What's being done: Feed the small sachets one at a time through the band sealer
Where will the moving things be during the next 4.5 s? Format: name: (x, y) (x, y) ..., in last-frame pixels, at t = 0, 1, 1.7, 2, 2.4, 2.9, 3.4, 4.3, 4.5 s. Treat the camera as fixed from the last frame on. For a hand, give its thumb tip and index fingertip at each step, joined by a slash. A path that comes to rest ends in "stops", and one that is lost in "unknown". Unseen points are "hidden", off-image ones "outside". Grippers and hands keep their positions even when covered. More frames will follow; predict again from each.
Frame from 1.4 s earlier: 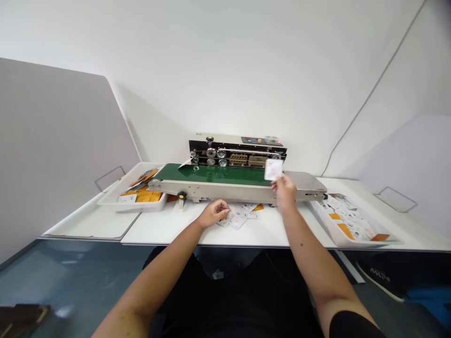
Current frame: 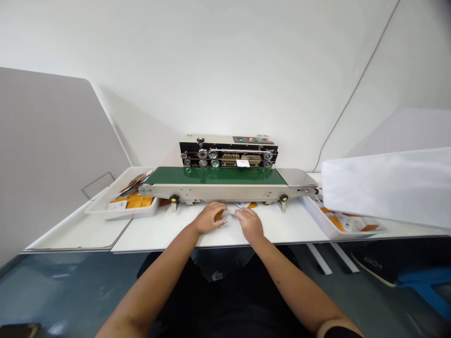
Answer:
white sachet: (230, 213) (229, 208) (229, 208) (239, 196) (223, 182) (205, 166) stops
orange sachet: (218, 215) hidden hidden hidden (218, 216) (218, 215) (221, 218) (227, 208) (227, 208)
left hand: (227, 222)/(229, 210) (227, 216)/(226, 207) (223, 214)/(225, 214) (225, 217)/(228, 211) (224, 215)/(225, 214) (224, 221)/(226, 213) (226, 225)/(230, 216) (222, 208)/(223, 206) (222, 208)/(222, 208)
right hand: (238, 215)/(232, 214) (236, 211)/(234, 211) (235, 210)/(234, 202) (248, 200)/(247, 188) unknown

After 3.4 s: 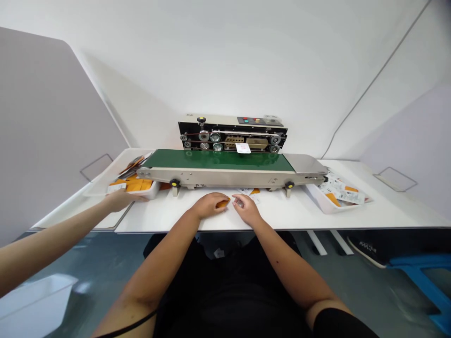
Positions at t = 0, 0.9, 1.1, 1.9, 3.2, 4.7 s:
orange sachet: (222, 204) (228, 195) (228, 195) hidden (159, 155) (159, 155)
white sachet: hidden (220, 208) (220, 208) (221, 206) (222, 199) hidden
left hand: (227, 210)/(231, 201) (224, 194)/(225, 192) (223, 193)/(223, 194) (227, 203)/(227, 200) (222, 190)/(218, 191) (226, 202)/(224, 199)

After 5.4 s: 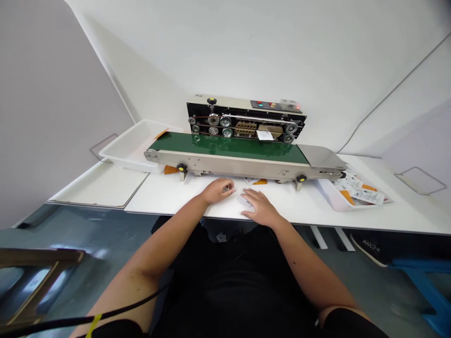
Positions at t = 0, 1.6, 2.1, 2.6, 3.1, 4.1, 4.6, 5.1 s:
white sachet: (245, 200) hidden (271, 135) (271, 135) (271, 135) (271, 135) (271, 135) hidden
white sachet: hidden hidden hidden (234, 189) (240, 194) (308, 135) (202, 127) (202, 127)
white sachet: hidden hidden hidden hidden hidden (240, 192) (237, 207) (244, 193)
left hand: (234, 191)/(233, 189) (236, 194)/(235, 190) (236, 194)/(237, 189) (236, 200)/(240, 183) (236, 204)/(240, 194) (239, 208)/(246, 191) (236, 223)/(248, 204) (236, 187)/(236, 186)

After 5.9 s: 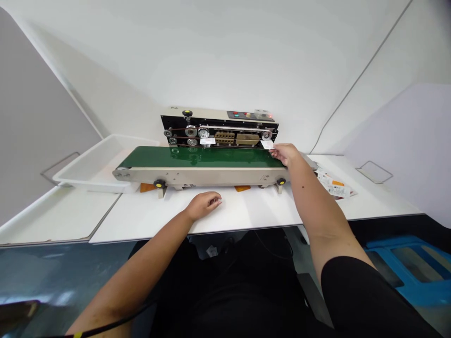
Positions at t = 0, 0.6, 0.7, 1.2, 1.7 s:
white sachet: (267, 145) (245, 144) stops
orange sachet: (242, 189) (242, 189) (238, 190) (217, 217) (231, 207)
left hand: (220, 202)/(221, 201) (221, 203)/(223, 196) (222, 205)/(224, 196) (224, 222)/(229, 202) (224, 215)/(228, 205)
right hand: (273, 144)/(275, 145) (237, 201)/(241, 187) (235, 203)/(240, 187) (223, 236)/(217, 220) (241, 203)/(240, 205)

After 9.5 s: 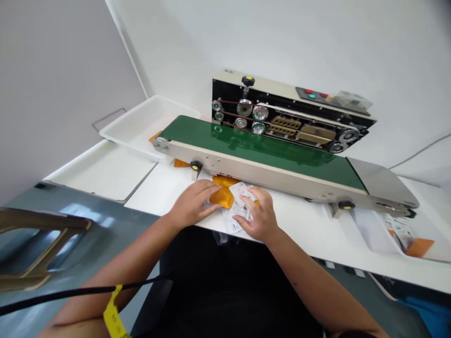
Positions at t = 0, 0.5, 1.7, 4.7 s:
bunch of white and orange sachets: (235, 200) (235, 213) stops
white plastic tray: (143, 127) (144, 129) (179, 325) (161, 252)
left hand: (213, 204)/(217, 185) (151, 160)/(150, 160) outside unknown
right hand: (235, 215)/(237, 196) (233, 221)/(230, 206) (247, 290)/(221, 283) (216, 267)/(211, 232)

